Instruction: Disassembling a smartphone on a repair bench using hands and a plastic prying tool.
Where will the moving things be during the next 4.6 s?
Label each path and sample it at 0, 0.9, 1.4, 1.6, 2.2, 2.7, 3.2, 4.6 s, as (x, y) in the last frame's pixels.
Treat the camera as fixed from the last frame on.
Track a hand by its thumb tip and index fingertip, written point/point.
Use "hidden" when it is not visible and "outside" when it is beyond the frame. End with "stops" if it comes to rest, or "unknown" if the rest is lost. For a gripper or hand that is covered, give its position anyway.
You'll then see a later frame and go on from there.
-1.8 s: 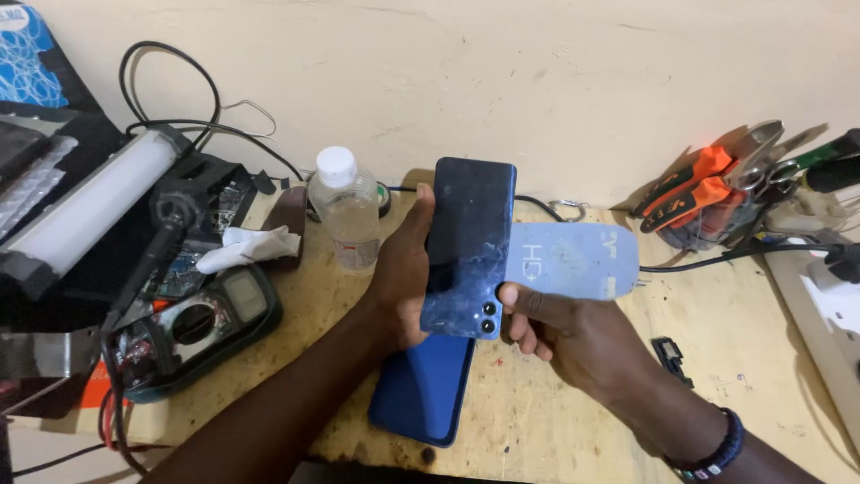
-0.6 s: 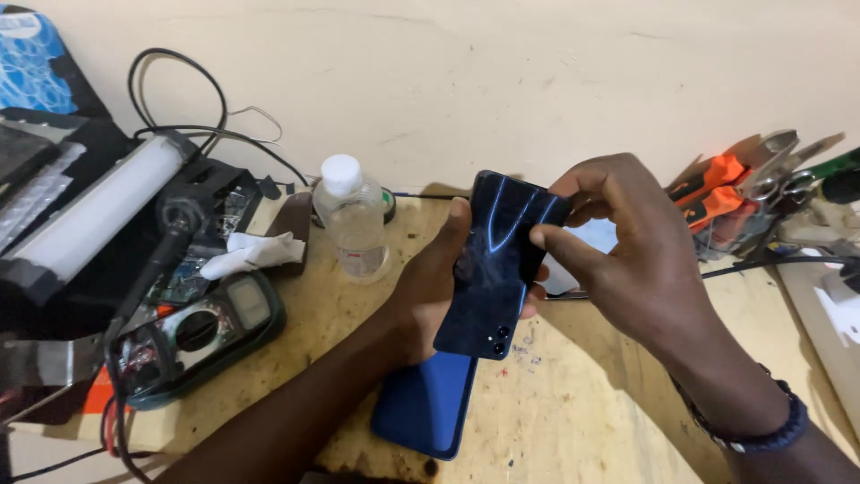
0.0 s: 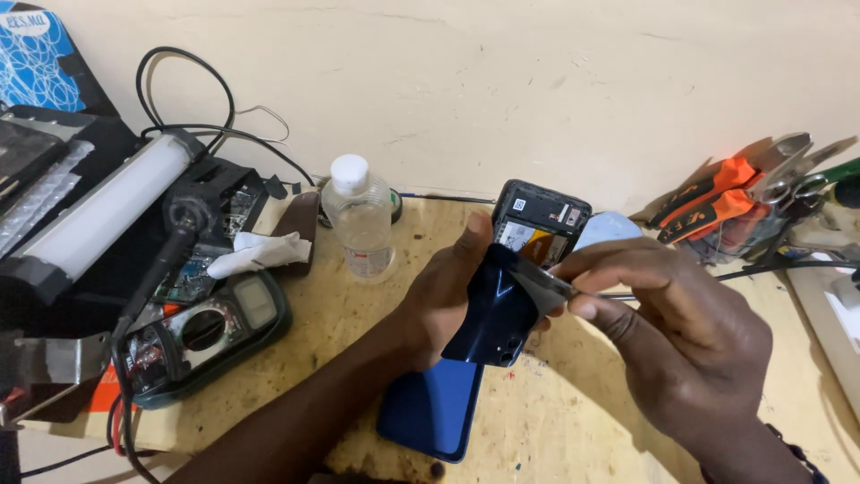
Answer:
left hand: (476, 212)/(549, 269) (464, 205)/(555, 242) (458, 201)/(552, 241) (457, 200)/(553, 241) (459, 200)/(549, 239) (462, 202)/(554, 237) (466, 197)/(554, 239) (487, 208)/(577, 281)
right hand: (580, 304)/(585, 289) (550, 357)/(544, 361) (574, 404)/(535, 387) (575, 406)/(541, 396) (563, 440)/(540, 422) (554, 473)/(539, 458) (608, 464)/(593, 443) (634, 254)/(651, 223)

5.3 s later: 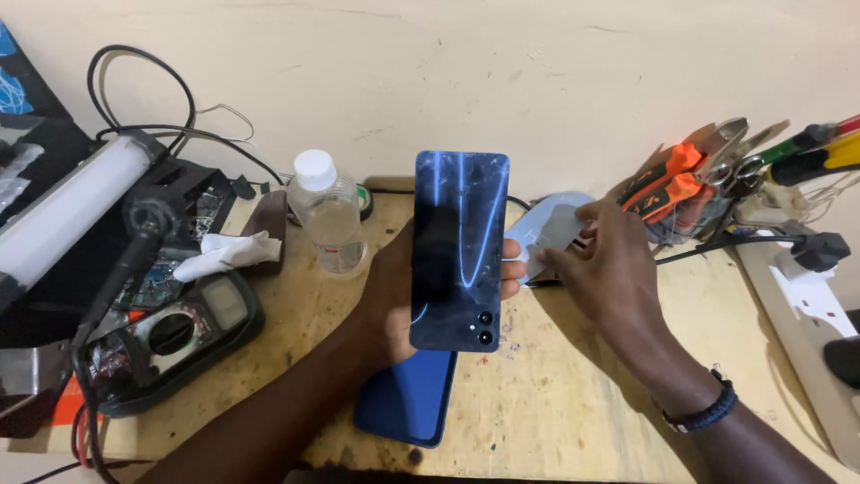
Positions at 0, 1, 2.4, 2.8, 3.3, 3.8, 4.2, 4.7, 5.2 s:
dark blue smartphone: (458, 251) (473, 230) (460, 229) (461, 233) (460, 228) (455, 230) (453, 229) (454, 228) (449, 221)
light blue plastic prying card: (548, 231) (561, 172) (520, 189) (524, 196) (522, 200) (529, 198) (529, 201) (539, 200) (540, 190)
left hand: (449, 206)/(503, 232) (459, 197)/(496, 201) (434, 175)/(461, 220) (428, 174)/(470, 209) (421, 173)/(471, 216) (418, 174)/(463, 219) (417, 176)/(461, 219) (418, 188)/(444, 212) (424, 185)/(453, 215)
right hand: (545, 253)/(580, 219) (558, 202)/(608, 143) (495, 274)/(491, 243) (494, 281)/(504, 256) (491, 278)/(494, 259) (494, 281)/(495, 282) (484, 279)/(489, 291) (487, 285)/(491, 296) (492, 276)/(498, 297)

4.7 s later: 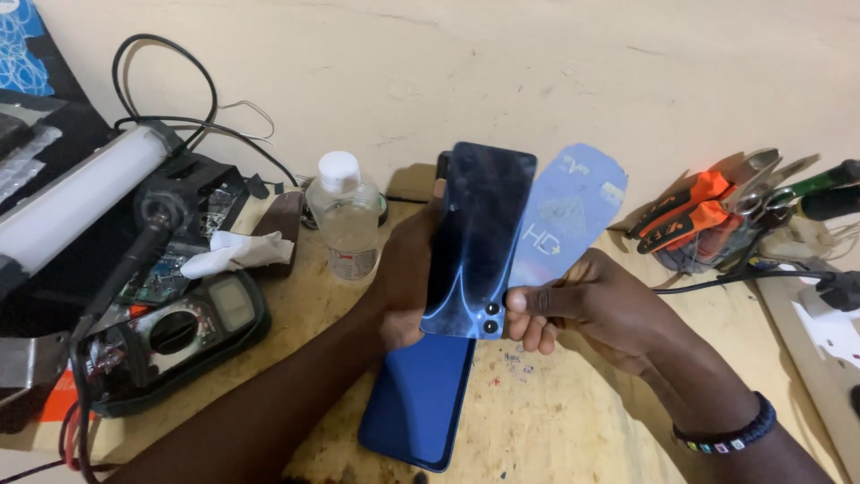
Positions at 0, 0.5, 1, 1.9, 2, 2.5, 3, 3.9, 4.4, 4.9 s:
dark blue smartphone: (476, 242) (472, 234) (470, 235) (477, 241) (475, 239) (483, 254) (495, 227) (479, 248) (487, 252) (490, 253)
light blue plastic prying card: (564, 219) (566, 208) (564, 206) (547, 216) (548, 214) (559, 233) (555, 231) (545, 232) (551, 239) (554, 240)
clear plastic bottle with white cap: (347, 221) (347, 221) (347, 221) (347, 221) (347, 221) (347, 221) (347, 219) (647, 193) (643, 178) (643, 177)
left hand: (441, 199)/(466, 225) (448, 197)/(476, 229) (445, 195)/(474, 224) (434, 180)/(486, 229) (435, 179)/(473, 241) (458, 187)/(513, 224) (470, 192)/(490, 229) (472, 183)/(519, 209) (486, 210)/(500, 229) (485, 206)/(488, 237)
right hand: (505, 303)/(508, 315) (511, 294)/(516, 315) (520, 286)/(519, 301) (518, 309)/(516, 321) (516, 321)/(518, 332) (641, 197)/(607, 185) (331, 250)/(366, 167) (624, 227)/(583, 191) (623, 192)/(572, 198) (597, 191)/(570, 202)

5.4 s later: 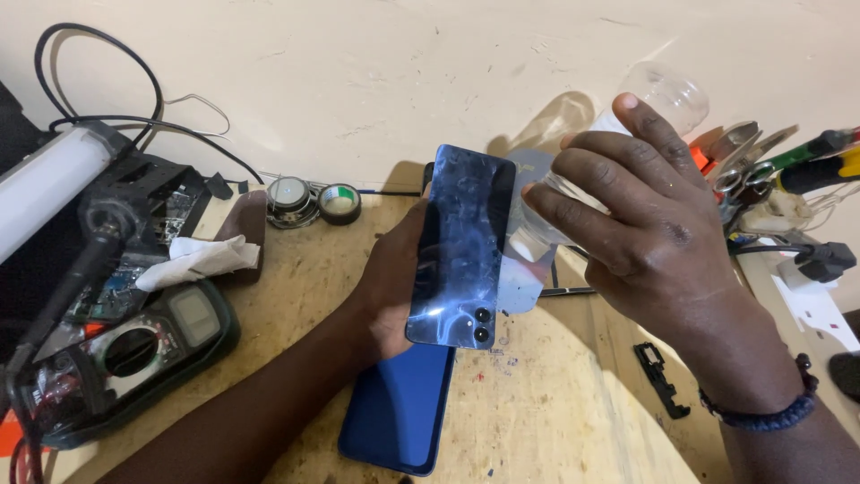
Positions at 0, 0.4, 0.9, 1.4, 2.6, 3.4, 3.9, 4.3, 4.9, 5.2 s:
dark blue smartphone: (460, 247) (460, 247) (462, 245) (463, 245) (439, 229) (449, 227) (440, 233) (443, 234) (449, 239) (451, 236)
light blue plastic prying card: (525, 231) (526, 235) (529, 232) (527, 230) (487, 187) (533, 194) (533, 208) (544, 218) (554, 233) (548, 225)
clear plastic bottle with white cap: (611, 161) (613, 163) (616, 160) (617, 159) (278, 246) stops
left hand: (461, 204)/(481, 222) (516, 286)/(530, 265) (465, 197)/(498, 212) (443, 186)/(486, 218) (384, 167)/(453, 195) (432, 161)/(475, 204) (413, 176)/(444, 209) (413, 184)/(446, 220) (418, 191)/(447, 224) (424, 186)/(455, 218)
right hand: (568, 180)/(535, 190) (582, 176)/(538, 190) (583, 178)/(538, 190) (595, 180)/(539, 189) (509, 155)/(524, 113) (489, 272)/(494, 289) (482, 278)/(485, 302) (491, 282)/(490, 311) (493, 296)/(494, 316) (490, 288)/(486, 309)

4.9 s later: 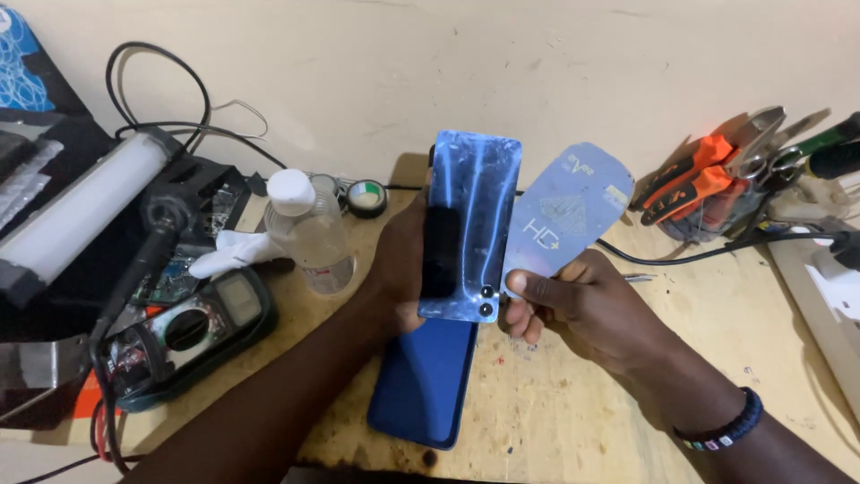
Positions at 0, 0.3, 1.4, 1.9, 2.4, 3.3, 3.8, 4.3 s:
dark blue smartphone: (468, 227) (469, 224) (461, 223) (462, 219) (475, 228) (482, 230) stops
light blue plastic prying card: (567, 218) (561, 210) (538, 228) stops
left hand: (438, 182)/(465, 213) (443, 177)/(472, 207) (483, 196)/(499, 215) (493, 202)/(505, 224) (508, 223)/(519, 237) (485, 179)/(530, 240) stops
right hand: (510, 282)/(511, 302) (507, 274)/(504, 295) (545, 261)/(531, 207) (553, 277)/(537, 276) (511, 294)/(519, 291) (519, 320)/(511, 325) (546, 317)/(519, 328) (527, 329)/(522, 341)

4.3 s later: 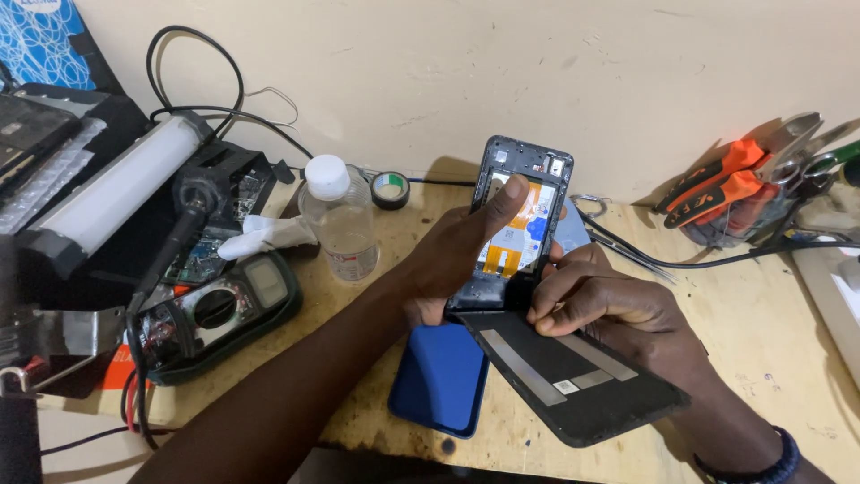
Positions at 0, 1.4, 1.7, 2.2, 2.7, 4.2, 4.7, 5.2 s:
dark blue smartphone: (515, 231) (532, 272) (534, 305) (581, 219) (513, 247) (514, 277) (523, 286) (521, 293)
light blue plastic prying card: (571, 231) (571, 231) (571, 231) (571, 231) (571, 231) (663, 182) (665, 186) (664, 199)
left hand: (520, 179)/(558, 244) (513, 180)/(579, 285) (520, 190)/(587, 316) (494, 153)/(536, 170) (467, 159)/(555, 213) (477, 175)/(573, 238) (480, 184)/(587, 253) (491, 187)/(584, 246)
right hand: (554, 327)/(549, 339) (594, 261)/(577, 246) (609, 247)/(565, 230) (637, 265)/(628, 229) (585, 260)/(608, 258) (591, 226)/(596, 247) (589, 225)/(628, 277) (582, 241)/(591, 265)

